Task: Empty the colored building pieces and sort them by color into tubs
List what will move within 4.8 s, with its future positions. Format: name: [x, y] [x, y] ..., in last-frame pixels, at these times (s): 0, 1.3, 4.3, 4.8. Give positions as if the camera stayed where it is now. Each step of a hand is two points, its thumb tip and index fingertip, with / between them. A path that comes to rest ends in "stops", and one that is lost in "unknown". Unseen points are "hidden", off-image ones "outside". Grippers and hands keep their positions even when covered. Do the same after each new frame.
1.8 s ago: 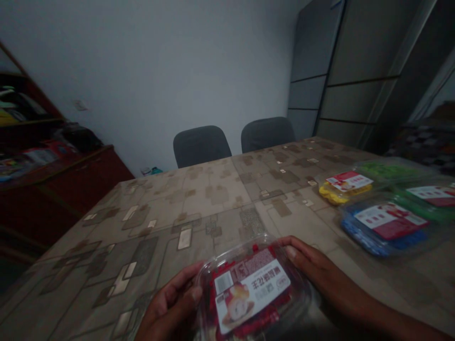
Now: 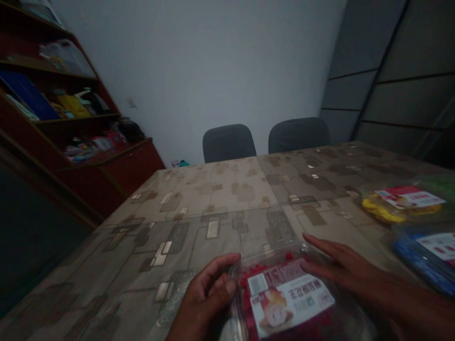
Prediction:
clear plastic tub of red building pieces: [290, 299] [301, 301] stops
left hand: [237, 277]/[238, 258] [261, 269]/[247, 235] unknown
right hand: outside/[322, 265] [315, 202]/[316, 221] [343, 220]/[325, 233] [326, 220]/[314, 233]

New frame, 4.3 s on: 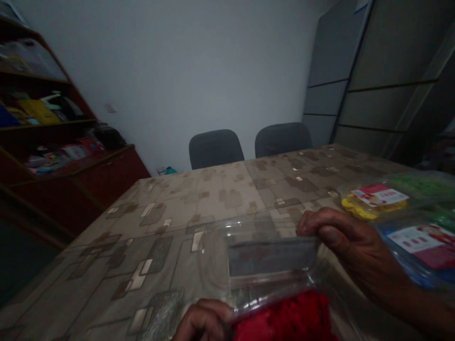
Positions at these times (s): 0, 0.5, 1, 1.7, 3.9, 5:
clear plastic tub of red building pieces: [283, 318] [284, 319] [285, 319] [280, 318] [286, 331] [267, 288]
right hand: [319, 227]/[305, 240] [304, 227]/[295, 240] [299, 221]/[295, 238] [290, 221]/[288, 237] [299, 223]/[294, 237] [301, 234]/[286, 237]

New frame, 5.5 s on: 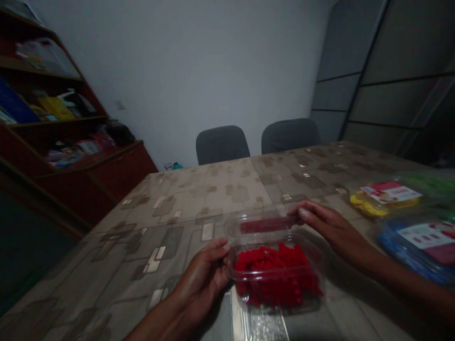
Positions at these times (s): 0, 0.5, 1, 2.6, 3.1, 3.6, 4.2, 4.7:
clear plastic tub of red building pieces: [274, 273] [282, 281] [281, 289] [270, 278] [266, 272] [268, 259] [281, 246] [279, 246]
left hand: [228, 251]/[223, 240] [232, 260]/[224, 248] [234, 292]/[223, 266] unknown
right hand: [298, 210]/[291, 219] [344, 290]/[321, 288] [352, 311]/[321, 290] [311, 304]/[288, 232] [304, 274]/[282, 237] [299, 242]/[283, 231] [309, 234]/[298, 227] [307, 232]/[297, 234]

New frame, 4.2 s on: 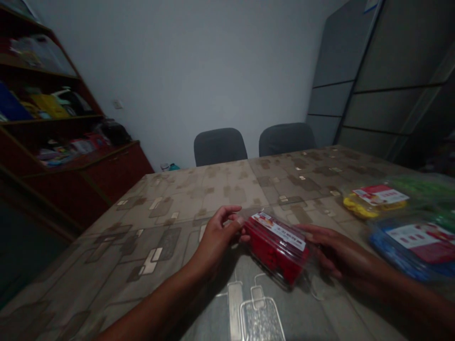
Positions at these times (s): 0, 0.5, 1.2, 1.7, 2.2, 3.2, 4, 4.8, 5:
clear plastic tub of red building pieces: [277, 246] [276, 246] [270, 276] [272, 274] [271, 282] [262, 253] [262, 253] [261, 249] [260, 247]
left hand: [246, 217]/[241, 209] [245, 214]/[240, 208] [254, 232]/[249, 222] [243, 233]/[239, 232] [234, 275]/[226, 278] [245, 259]/[231, 242] [247, 264]/[230, 241] [245, 259]/[230, 237] [248, 261]/[234, 239]
right hand: [305, 235]/[294, 229] [302, 233]/[293, 235] [294, 225]/[297, 239] [292, 228]/[293, 241] [301, 244]/[305, 269] [302, 239]/[300, 245] [304, 241]/[299, 242] [302, 248]/[293, 239] [299, 247]/[294, 242]

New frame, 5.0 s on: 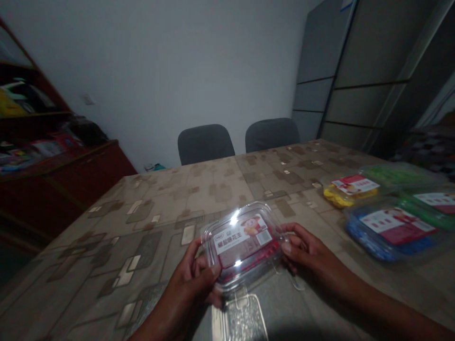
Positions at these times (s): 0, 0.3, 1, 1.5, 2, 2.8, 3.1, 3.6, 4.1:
clear plastic tub of red building pieces: [242, 245] [241, 250] [250, 264] [266, 282] [265, 280] [267, 285] stops
left hand: [228, 262]/[216, 239] [227, 270]/[211, 239] [230, 281]/[220, 243] [235, 320]/[222, 253] [233, 319]/[228, 256] [222, 291]/[222, 268] [222, 287]/[220, 269] [221, 287]/[221, 267] [224, 279]/[226, 261]
right hand: [279, 242]/[277, 237] [282, 250]/[278, 241] [284, 240]/[282, 244] [288, 227]/[290, 239] [289, 230]/[290, 236] [288, 229]/[291, 239] [287, 228]/[291, 241] [291, 227]/[294, 243] [283, 229]/[285, 243]

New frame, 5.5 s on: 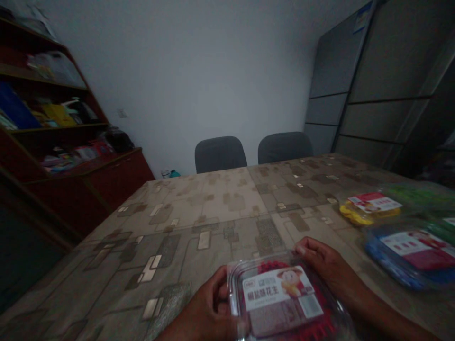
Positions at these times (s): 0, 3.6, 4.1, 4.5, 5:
right hand: [293, 245]/[302, 261] [328, 302]/[304, 264] [334, 280]/[304, 269] [325, 267]/[304, 260] [321, 268]/[305, 245]

